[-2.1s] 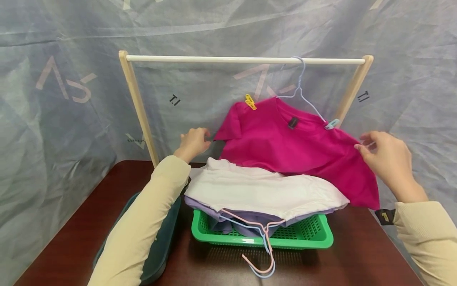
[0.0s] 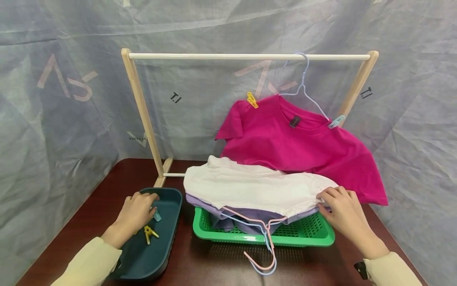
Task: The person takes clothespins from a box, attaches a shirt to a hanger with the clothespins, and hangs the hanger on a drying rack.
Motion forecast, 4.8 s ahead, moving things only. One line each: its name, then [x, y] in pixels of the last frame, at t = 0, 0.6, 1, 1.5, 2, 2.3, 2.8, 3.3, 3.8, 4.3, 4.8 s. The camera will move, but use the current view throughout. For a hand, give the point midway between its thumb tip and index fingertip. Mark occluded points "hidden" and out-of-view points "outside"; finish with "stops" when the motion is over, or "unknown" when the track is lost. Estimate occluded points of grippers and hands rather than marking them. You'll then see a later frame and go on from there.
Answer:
white T-shirt on a pink hanger: [261, 188] [261, 188] [260, 187] [260, 185] [258, 181] [257, 179] stops
teal clothespin: [156, 216] [156, 216] [157, 214] [159, 211] [160, 210] [159, 209] [156, 202] [156, 185] [170, 172] [185, 165] [191, 166]
left hand: [157, 205] [154, 207] [151, 209] [151, 213] [153, 215] [155, 211] [156, 201] [154, 188] [165, 174] [178, 166] [187, 164]
right hand: [320, 204] [321, 204] [323, 200] [323, 197] [325, 190] [325, 188] [325, 183] [324, 180] [321, 177] stops

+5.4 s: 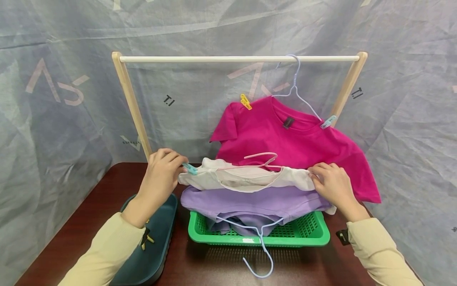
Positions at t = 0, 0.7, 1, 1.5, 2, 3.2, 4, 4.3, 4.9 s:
left hand: [187, 167] [191, 170] [192, 168] [183, 167] [166, 179] [152, 232] [151, 239] unknown

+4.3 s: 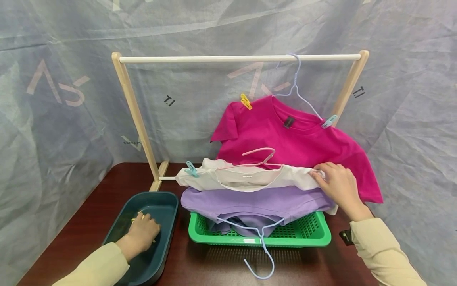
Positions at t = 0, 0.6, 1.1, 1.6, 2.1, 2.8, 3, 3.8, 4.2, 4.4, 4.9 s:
white T-shirt on a pink hanger: [250, 178] [250, 178] [250, 178] [250, 177] [250, 177] [250, 175] [251, 176] [251, 175] [252, 176] [253, 176] [268, 175]
yellow clothespin: hidden hidden hidden [155, 217] [158, 191] [164, 170] [169, 168] [195, 163] [219, 168] [231, 173] [255, 177]

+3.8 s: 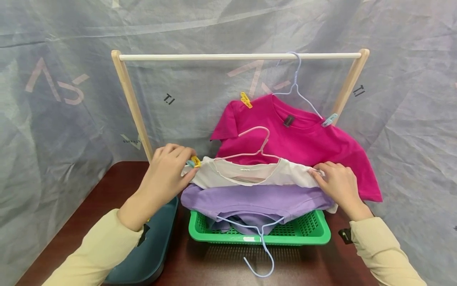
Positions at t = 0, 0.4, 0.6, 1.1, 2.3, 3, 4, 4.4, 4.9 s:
white T-shirt on a pink hanger: [251, 174] [252, 174] [253, 174] [268, 174] [241, 173] [240, 173] [242, 173] [239, 173] [233, 172]
yellow clothespin: [196, 161] [221, 167] [232, 171] [256, 175] hidden hidden [300, 163] [297, 161] [295, 161]
left hand: [196, 165] [221, 168] [232, 172] [253, 176] [296, 161] [301, 159] [297, 159] [292, 161] [278, 171]

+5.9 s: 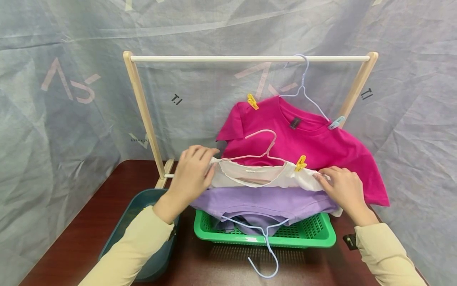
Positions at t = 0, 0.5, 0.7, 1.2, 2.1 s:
white T-shirt on a pink hanger: [257, 176] [257, 176] [256, 176] [256, 175] [258, 165]
left hand: [217, 159] [185, 164] [184, 168] [185, 171] [185, 152]
right hand: [319, 175] [319, 175] [319, 175] [319, 175] [326, 162]

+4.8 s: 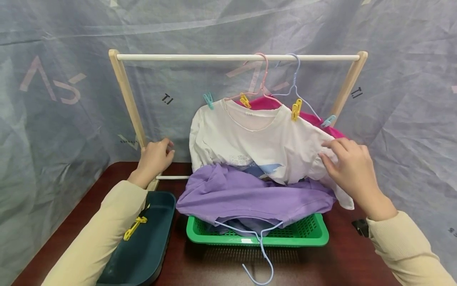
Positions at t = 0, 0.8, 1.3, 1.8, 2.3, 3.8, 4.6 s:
yellow clothespin: [141, 219] [141, 219] [141, 219] [143, 219] [144, 219] [148, 215] [145, 200]
left hand: [173, 149] [152, 181] [144, 202] [142, 212] [142, 212] [143, 215] [141, 203]
right hand: [325, 151] [314, 195] [316, 206] [312, 206] [312, 206] [314, 198] [313, 196]

